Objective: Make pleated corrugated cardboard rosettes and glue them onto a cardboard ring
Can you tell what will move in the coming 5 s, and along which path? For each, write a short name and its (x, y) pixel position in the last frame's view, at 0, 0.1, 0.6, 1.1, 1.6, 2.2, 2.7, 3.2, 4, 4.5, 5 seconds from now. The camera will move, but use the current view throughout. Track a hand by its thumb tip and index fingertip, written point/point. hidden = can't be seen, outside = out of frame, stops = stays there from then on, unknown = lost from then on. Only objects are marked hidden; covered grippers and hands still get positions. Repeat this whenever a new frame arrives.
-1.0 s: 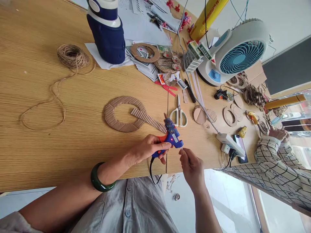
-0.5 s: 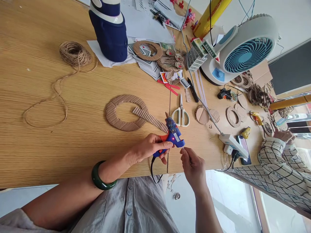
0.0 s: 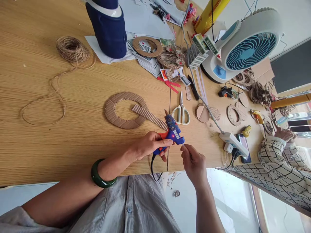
blue hot glue gun: (173, 132) (173, 131) (186, 134) (227, 118) (212, 119) stops
left hand: (176, 141)/(172, 149) (177, 141)/(173, 146) (183, 150)/(182, 150) (180, 154)/(181, 150) (179, 156)/(180, 150) (119, 91)/(125, 90) (125, 98)/(132, 95) (133, 105)/(137, 102) (178, 132)/(183, 130) (239, 214)/(230, 204) (223, 159)/(216, 118)
right hand: (183, 147)/(180, 153) (183, 147)/(180, 152) (202, 144)/(199, 144) (228, 125)/(226, 125) (207, 124)/(204, 126) (147, 114)/(148, 109) (140, 107)/(140, 108) (140, 109)/(139, 109) (190, 113)/(178, 110) unknown

